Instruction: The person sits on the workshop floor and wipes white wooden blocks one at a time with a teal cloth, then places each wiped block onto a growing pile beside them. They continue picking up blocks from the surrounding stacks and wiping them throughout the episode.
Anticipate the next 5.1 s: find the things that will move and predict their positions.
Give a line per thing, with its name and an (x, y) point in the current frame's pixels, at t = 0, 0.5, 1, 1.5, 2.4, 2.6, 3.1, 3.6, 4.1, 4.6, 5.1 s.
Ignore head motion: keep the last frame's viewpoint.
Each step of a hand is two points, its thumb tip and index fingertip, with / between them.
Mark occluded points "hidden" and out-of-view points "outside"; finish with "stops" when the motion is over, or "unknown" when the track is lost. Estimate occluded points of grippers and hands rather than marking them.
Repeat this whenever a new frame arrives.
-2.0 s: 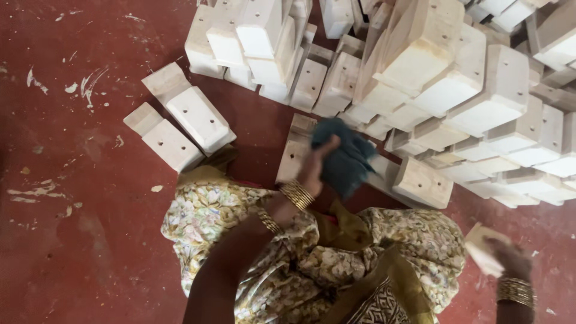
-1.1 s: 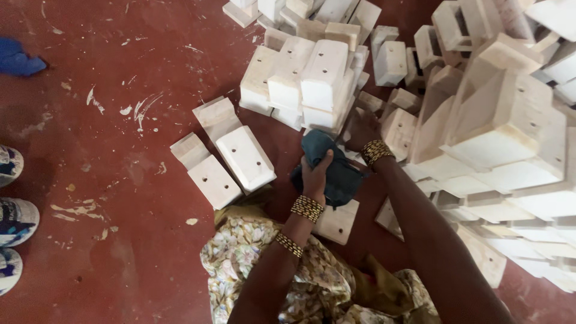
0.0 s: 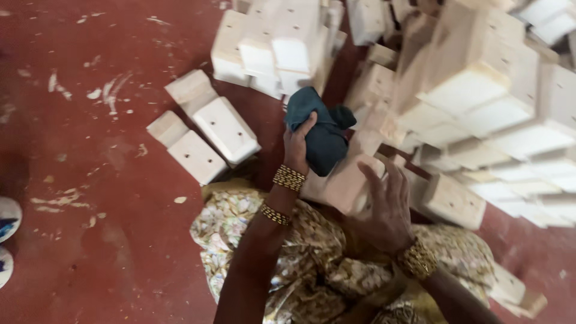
teal cloth: (319, 131) (312, 140) (311, 137) (315, 136) (307, 130) (308, 133) (311, 138) (301, 132) (313, 135) (305, 132) (290, 127)
white wooden block: (356, 175) (487, 217) (500, 242) stops
white wooden block: (373, 85) (373, 85) (373, 85) (369, 88) (356, 96) (376, 174) (527, 270) (539, 286) stops
white wooden block: hidden hidden hidden hidden hidden (363, 98) (363, 98) (363, 98) (363, 96) (352, 86) (477, 227)
left hand: (307, 113)/(305, 106) (301, 122)/(303, 117) (301, 120)/(301, 114) (306, 118)/(307, 114) (300, 113)/(295, 107) (300, 115)/(296, 109) (302, 121)/(302, 114) (291, 116)/(294, 111) (303, 118)/(302, 110) (294, 116)/(295, 108) (281, 114)/(283, 107)
right hand: (342, 210)/(366, 163) (472, 216)/(531, 206) (453, 190)/(474, 177) (365, 116)/(359, 68) (351, 146)/(364, 77) (373, 217)/(390, 149) (506, 264)/(549, 248) (411, 192)/(423, 170) (350, 120)/(346, 73) (340, 110)/(374, 50) (462, 250)/(516, 198)

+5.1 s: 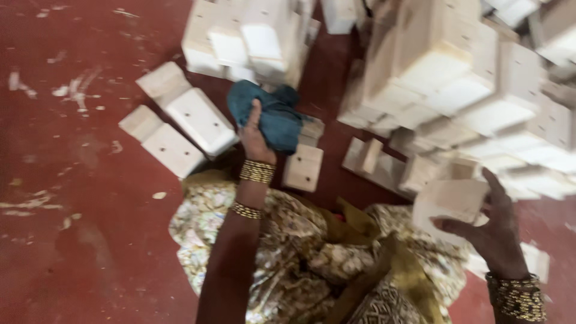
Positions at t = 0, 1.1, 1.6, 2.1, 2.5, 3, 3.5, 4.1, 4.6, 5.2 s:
teal cloth: (266, 116) (243, 113) (260, 111) (258, 106) (243, 106) (247, 111) (261, 106) (261, 111) (243, 108) (266, 120)
long white wooden block: (399, 173) (399, 173) (399, 173) (405, 174) (377, 170) (331, 145) (322, 137) (329, 82) (336, 77) (331, 87)
small white wooden block: (305, 160) (305, 160) (287, 166) (273, 170) stops
white wooden block: (265, 23) (265, 23) (265, 23) (265, 23) (265, 23) (265, 23) (265, 23) (265, 23) (265, 23) (267, 10)
left hand: (256, 103)/(259, 97) (229, 104)/(236, 97) (245, 100)/(249, 95) (241, 95)/(250, 90) (225, 97)/(230, 90) (227, 99)/(235, 92) (240, 98)/(248, 91) (240, 100)/(250, 97) (222, 99)/(232, 95) (274, 104)/(262, 97)
right hand: (438, 225)/(485, 172) (381, 173)/(388, 149) (282, 169)/(290, 150) (416, 195)/(428, 156) (387, 195)/(406, 156) (320, 161)/(351, 132) (314, 173)/(316, 151) (311, 114)/(321, 88) (315, 106)/(326, 81) (246, 40)/(251, 18)

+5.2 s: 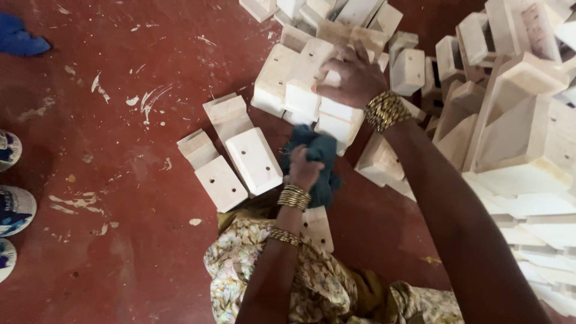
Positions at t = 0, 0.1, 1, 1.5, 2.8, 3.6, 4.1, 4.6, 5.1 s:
teal cloth: (311, 164) (311, 165) (314, 162) (318, 164) (315, 177) (330, 194) stops
white wooden block: (347, 72) (350, 74) (372, 98) (383, 106) (455, 285) outside hidden hidden hidden
white wooden block: (338, 112) (338, 112) (351, 125) (357, 125) (373, 118) (373, 118) (373, 118) (373, 113) (400, 139)
white wooden block: (335, 134) (335, 134) (340, 138) (345, 139) (354, 146) stops
left hand: (325, 153)/(312, 141) (334, 160)/(318, 136) (354, 154)/(334, 128) (351, 162)/(336, 130) (345, 158)/(346, 119) (314, 152)/(312, 145) (325, 143)/(322, 139) (331, 140)/(331, 140) (331, 143)/(332, 142)
right hand: (316, 92)/(325, 72) (322, 92)/(334, 78) (341, 112)/(354, 89) (354, 120)/(366, 99) (466, 309)/(482, 274) outside (360, 181)/(382, 132) (355, 147)/(356, 84) (402, 170)/(399, 115)

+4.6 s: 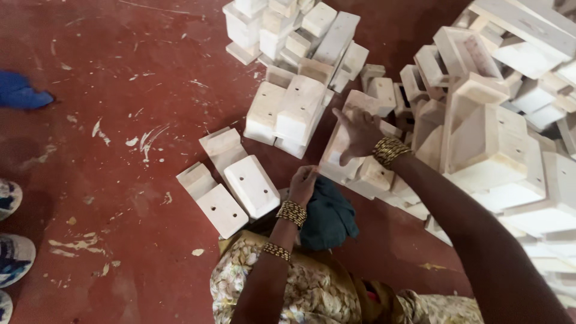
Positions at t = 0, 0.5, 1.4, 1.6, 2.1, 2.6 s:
white wooden block: (355, 133) (382, 153) (370, 165) stops
white wooden block: (301, 103) (301, 103) (299, 106) (298, 113) (338, 132) (356, 145)
left hand: (320, 162)/(320, 162) (321, 165)/(321, 164) (309, 157)/(309, 154) (308, 158)/(304, 153) (320, 159)/(312, 151) (341, 180)/(329, 163)
right hand: (343, 166)/(336, 110) (388, 183)/(378, 134) (301, 142)/(300, 86) (293, 135)/(286, 82) (342, 156)/(336, 109) (360, 175)/(348, 130)

